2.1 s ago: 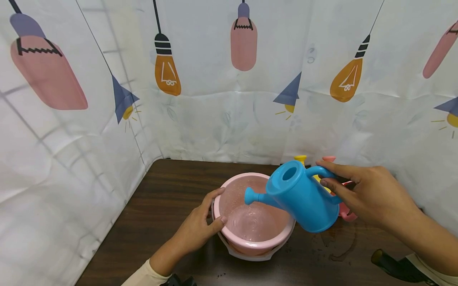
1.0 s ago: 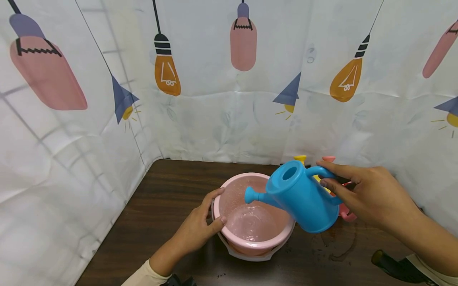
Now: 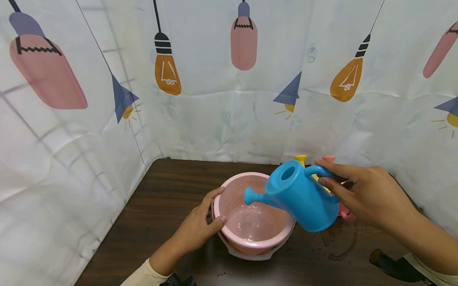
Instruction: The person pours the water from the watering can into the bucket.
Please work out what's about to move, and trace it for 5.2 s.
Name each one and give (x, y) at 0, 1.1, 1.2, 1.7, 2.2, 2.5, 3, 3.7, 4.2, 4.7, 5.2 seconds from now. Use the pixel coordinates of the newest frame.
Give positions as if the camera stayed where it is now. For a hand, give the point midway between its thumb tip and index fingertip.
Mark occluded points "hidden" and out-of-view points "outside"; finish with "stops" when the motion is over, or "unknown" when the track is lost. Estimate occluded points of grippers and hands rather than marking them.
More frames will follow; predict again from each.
right hand: (317, 176) (309, 173) (309, 173) (308, 173) (307, 172) (306, 172) (306, 172) (304, 171) (300, 171) (296, 170) (290, 169)

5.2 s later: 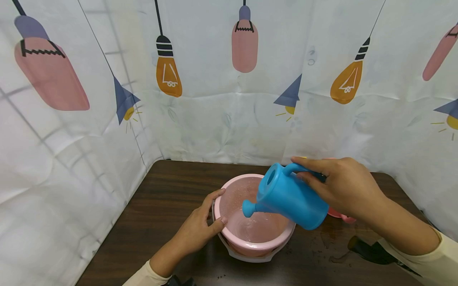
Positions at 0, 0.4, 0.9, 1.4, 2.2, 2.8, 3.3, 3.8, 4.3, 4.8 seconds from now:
blue watering can: (293, 197) (291, 198) (287, 198) (284, 199) (280, 202) (280, 201) (292, 198) (302, 199) (311, 201) (321, 207)
right hand: (290, 170) (285, 171) (277, 173) (269, 174) (261, 175) (263, 176) (289, 175) (316, 180) (336, 188) (353, 207)

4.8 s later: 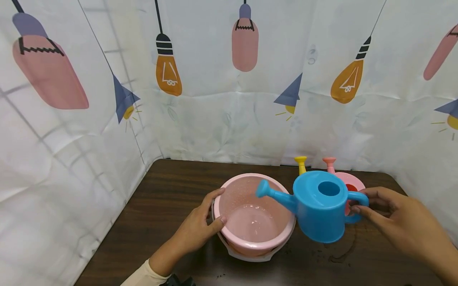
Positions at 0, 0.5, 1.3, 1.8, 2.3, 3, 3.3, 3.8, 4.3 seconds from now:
blue watering can: (321, 207) (341, 201) (374, 193) (389, 191) (400, 189) (400, 182) (399, 182) (394, 185) (388, 190)
right hand: (353, 207) (374, 210) (408, 206) (424, 207) (431, 208) (428, 203) (427, 202) (420, 203) (411, 207)

